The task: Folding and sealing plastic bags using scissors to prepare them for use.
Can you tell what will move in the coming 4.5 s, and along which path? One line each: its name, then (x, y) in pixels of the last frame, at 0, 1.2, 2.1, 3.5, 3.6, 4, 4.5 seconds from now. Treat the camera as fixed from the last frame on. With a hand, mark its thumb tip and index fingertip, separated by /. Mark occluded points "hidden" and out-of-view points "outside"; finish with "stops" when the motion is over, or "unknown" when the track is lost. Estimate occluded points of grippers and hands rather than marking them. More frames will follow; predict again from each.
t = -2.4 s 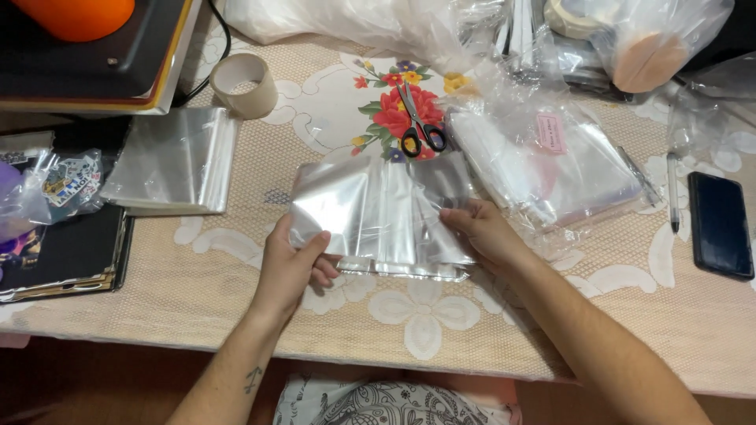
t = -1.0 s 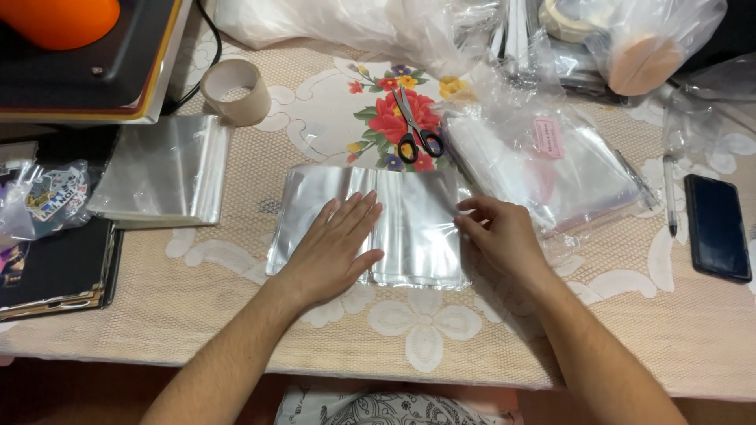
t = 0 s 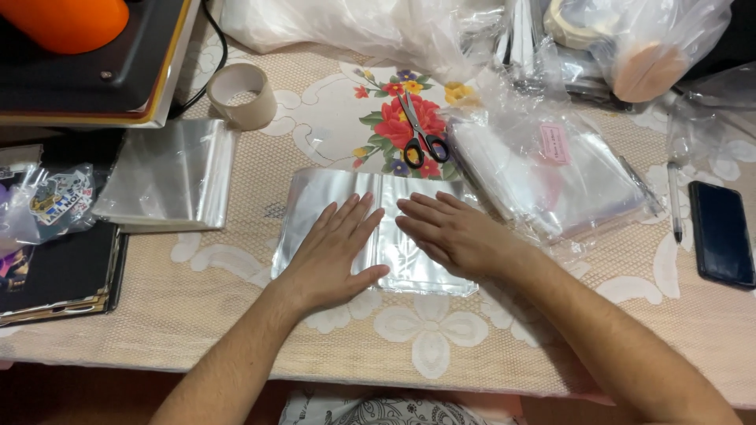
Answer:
left hand: (392, 271)/(381, 214) (440, 247)/(418, 191) (418, 248)/(432, 232) (408, 246)/(443, 222) (412, 258)/(436, 241) (397, 237)/(418, 216) (420, 268)/(419, 248)
right hand: (418, 245)/(392, 218) (443, 306)/(439, 270) (465, 241)/(467, 227) (447, 224)/(450, 195) (448, 221)/(453, 206) (460, 277)/(447, 248) (439, 243)/(437, 246)

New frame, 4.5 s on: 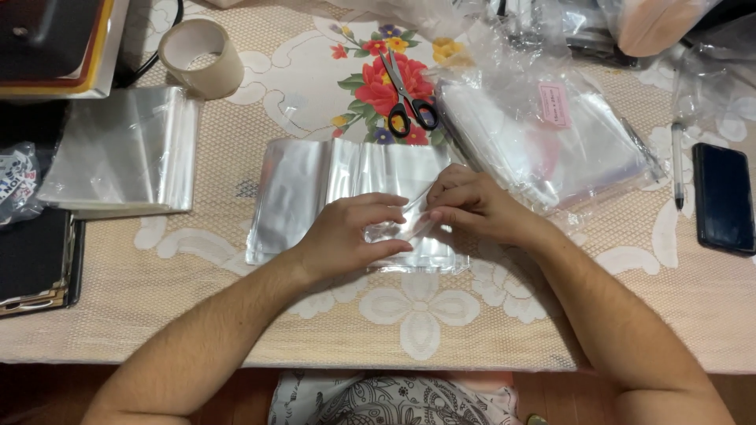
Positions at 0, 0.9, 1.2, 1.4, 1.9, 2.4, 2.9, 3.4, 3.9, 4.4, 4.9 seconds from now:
left hand: (406, 244)/(405, 222) (398, 224)/(391, 220) (401, 219)/(392, 218) (393, 200)/(391, 209) (396, 216)/(413, 191) (397, 234)/(420, 222) (393, 219)/(408, 205) (409, 250)/(409, 224) (393, 214)/(400, 207) (400, 228)/(410, 211) (403, 232)/(407, 225)
right hand: (426, 216)/(424, 219) (416, 219)/(424, 179) (423, 197)/(426, 186) (424, 200)/(429, 198) (422, 190)/(426, 190) (422, 186)/(428, 179) (434, 242)/(429, 225) (425, 210)/(425, 213) (433, 218)/(433, 192) (429, 221)/(425, 217) (425, 195)/(418, 194)

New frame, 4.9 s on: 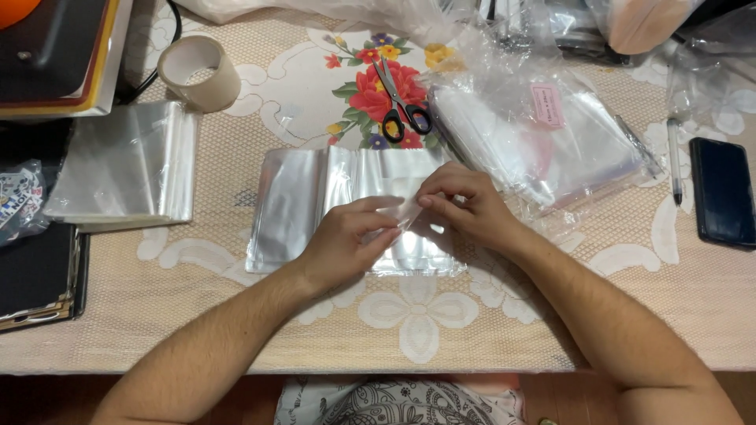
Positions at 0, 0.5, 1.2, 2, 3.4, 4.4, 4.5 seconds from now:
left hand: (399, 235)/(403, 228) (399, 231)/(396, 223) (386, 224)/(410, 212) (401, 241)/(399, 229) (390, 231)/(391, 228) stops
right hand: (420, 198)/(413, 197) (422, 219)/(420, 200) (430, 208)/(431, 192) (419, 209)/(415, 217) (424, 208)/(424, 196) (427, 207)/(426, 201) (436, 221)/(435, 208)

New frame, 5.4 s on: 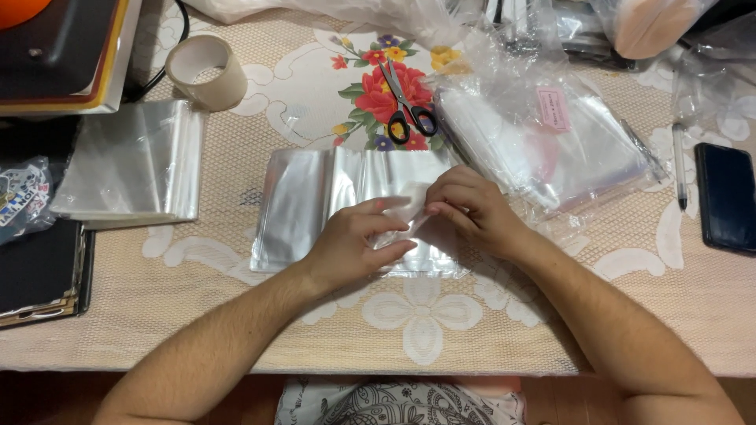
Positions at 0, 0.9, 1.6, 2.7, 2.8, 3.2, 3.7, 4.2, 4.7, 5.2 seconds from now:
left hand: (407, 241)/(408, 234) (408, 230)/(403, 225) (398, 241)/(423, 227) (405, 236)/(407, 229) (402, 231)/(404, 228) (389, 221)/(400, 188) (406, 240)/(405, 227) (394, 225)/(413, 213) (403, 237)/(402, 235) (389, 222)/(397, 190)
right hand: (426, 206)/(425, 212) (427, 212)/(424, 211) (423, 198)/(423, 192) (426, 208)/(423, 207) (428, 207)/(427, 199) (434, 250)/(432, 235) (428, 212)/(426, 209) (436, 249)/(433, 235) (428, 212)/(427, 212) (440, 245)/(436, 218)

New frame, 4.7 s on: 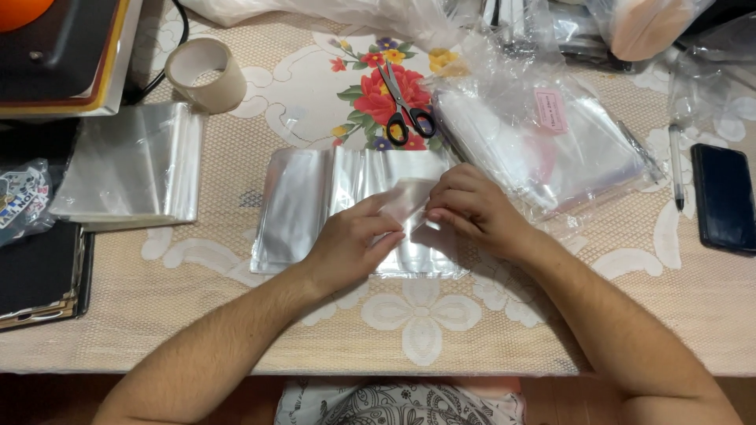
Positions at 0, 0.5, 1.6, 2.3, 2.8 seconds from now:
left hand: (402, 239)/(401, 237) (387, 224)/(395, 192) (401, 237)/(403, 231) (402, 232)/(410, 216) (402, 232)/(399, 227)
right hand: (426, 213)/(425, 213) (438, 246)/(434, 220) (425, 214)/(424, 209) (422, 237)/(426, 232) (433, 242)/(432, 221)

